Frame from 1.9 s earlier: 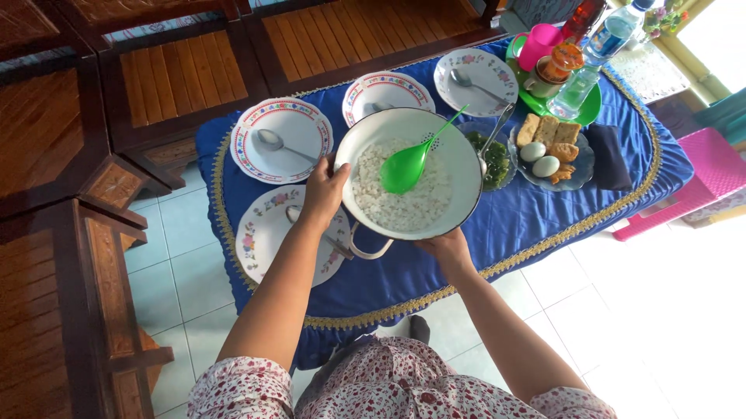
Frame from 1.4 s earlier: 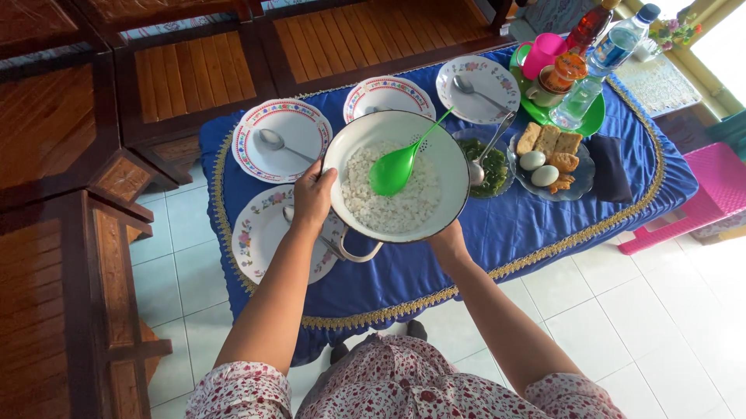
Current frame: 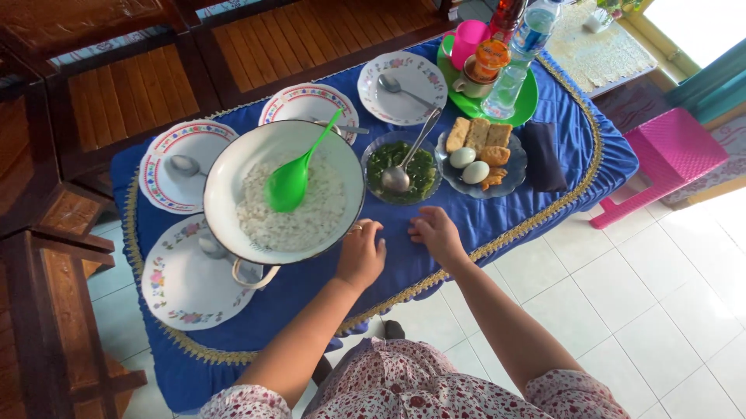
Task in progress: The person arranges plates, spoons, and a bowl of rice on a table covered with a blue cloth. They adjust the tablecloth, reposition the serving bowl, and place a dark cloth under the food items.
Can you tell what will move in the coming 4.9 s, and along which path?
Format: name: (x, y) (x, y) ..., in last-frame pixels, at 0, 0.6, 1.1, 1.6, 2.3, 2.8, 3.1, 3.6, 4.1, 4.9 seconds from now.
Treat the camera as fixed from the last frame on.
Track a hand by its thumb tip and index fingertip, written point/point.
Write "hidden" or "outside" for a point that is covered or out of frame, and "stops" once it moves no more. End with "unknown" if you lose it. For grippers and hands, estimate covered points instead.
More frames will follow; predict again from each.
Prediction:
dark folded cloth: (543, 156) (543, 156) (543, 156) (543, 156) (543, 156) (543, 156) (543, 156) (542, 147) (532, 180) (466, 229)
left hand: (383, 241)/(381, 227) (391, 230)/(378, 205) (393, 228)/(379, 205) (391, 227)/(379, 202) (396, 227)/(384, 203) (394, 234)/(395, 222) (449, 238)/(450, 230) (461, 216)/(459, 201) (464, 214)/(456, 195) (443, 234)/(436, 216)
right hand: (419, 222)/(423, 211) (429, 190)/(432, 173) (420, 192)/(425, 173) (418, 200)/(426, 184) (432, 231)/(439, 210) (472, 236)/(470, 219) (544, 186)/(548, 170) (527, 161)/(538, 134) (523, 198)/(522, 166) (474, 244)/(461, 212)

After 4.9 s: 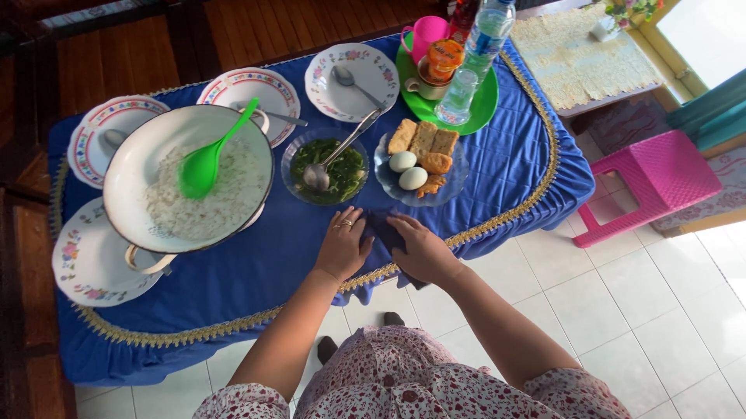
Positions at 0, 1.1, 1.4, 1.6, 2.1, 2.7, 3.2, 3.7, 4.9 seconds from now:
dark folded cloth: (389, 236) (356, 227) (324, 243) (326, 235) (300, 243) (280, 250) (289, 238) (293, 236) (282, 254)
left hand: (373, 238)/(367, 219) (306, 245)/(291, 227) (301, 248)/(283, 229) (300, 249)/(283, 230) (272, 257)/(255, 241) stops
right hand: (395, 253)/(387, 218) (363, 248)/(356, 213) (337, 267)/(320, 234) (340, 259)/(328, 226) (318, 269)/(300, 237) (297, 269)/(279, 239) (307, 259)/(290, 229) (311, 258)/(296, 229) (299, 276)/(283, 246)

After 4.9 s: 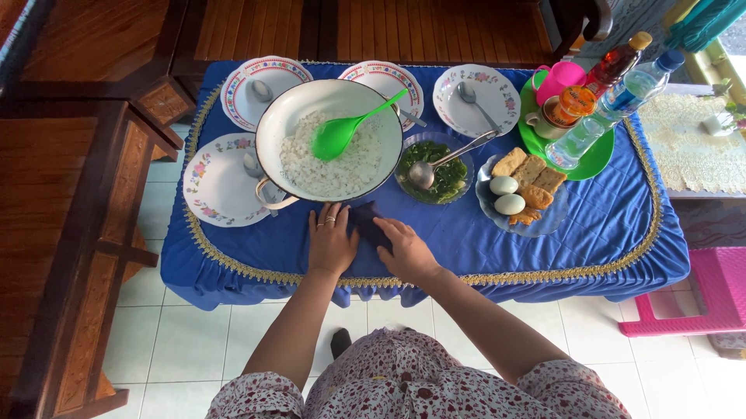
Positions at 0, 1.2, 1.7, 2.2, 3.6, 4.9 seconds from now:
dark folded cloth: (371, 226) (379, 211) (376, 215) (370, 221) (336, 235) (388, 216)
left hand: (356, 228)/(348, 207) (358, 226)/(348, 207) (359, 226)/(349, 207) (357, 227)/(348, 208) (331, 221)/(317, 202) (391, 224)/(381, 199)
right hand: (380, 251)/(374, 219) (387, 238)/(385, 206) (383, 241)/(379, 210) (379, 247)/(373, 216) (338, 254)/(328, 226) (395, 243)/(393, 216)

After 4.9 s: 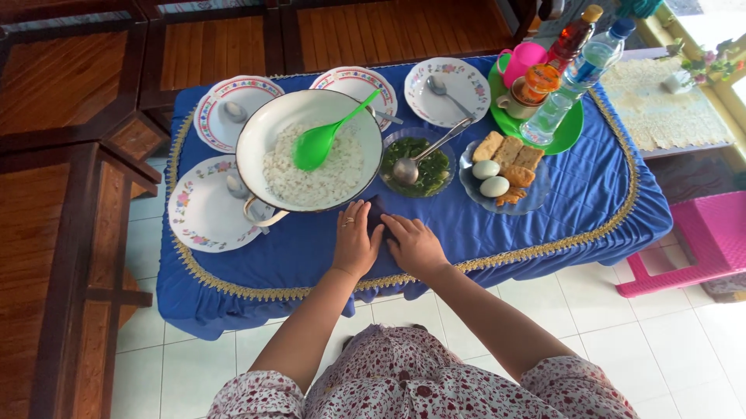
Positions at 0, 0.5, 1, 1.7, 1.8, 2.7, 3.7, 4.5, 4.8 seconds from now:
dark folded cloth: (378, 218) (400, 215) (413, 219) (424, 216) (415, 219) (416, 220) (395, 212) (367, 215) (357, 226)
left hand: (382, 225)/(369, 203) (395, 230)/(378, 203) (395, 229)/(379, 203) (396, 227)/(380, 203) (395, 227)/(380, 203) (395, 228)/(380, 204) (393, 230)/(377, 206) (349, 236)/(337, 217) (348, 236)/(337, 218)
right hand: (389, 243)/(383, 217) (421, 236)/(408, 213) (429, 235)/(419, 217) (438, 233)/(431, 214) (427, 238)/(418, 220) (433, 239)/(422, 221) (411, 229)/(405, 210) (384, 235)/(375, 215) (376, 244)/(366, 224)

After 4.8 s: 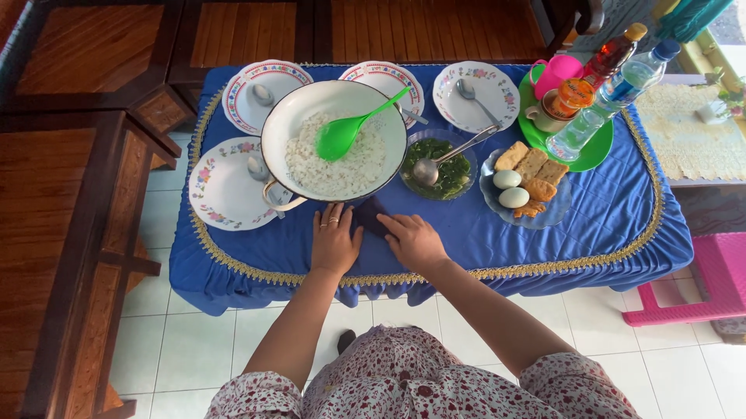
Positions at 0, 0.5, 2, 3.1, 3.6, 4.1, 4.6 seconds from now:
dark folded cloth: (372, 218) (382, 211) (382, 207) (321, 223) (361, 227) (406, 220) (451, 216)
left hand: (361, 227)/(352, 207) (362, 226)/(353, 208) (361, 226)/(352, 207) (317, 236)/(306, 219) (319, 238)/(310, 219) (389, 239)/(386, 217) (418, 239)/(414, 216)
right hand: (388, 238)/(381, 217) (398, 232)/(391, 210) (397, 226)/(391, 206) (338, 246)/(326, 223) (380, 247)/(368, 227) (420, 242)/(414, 220) (465, 237)/(461, 214)

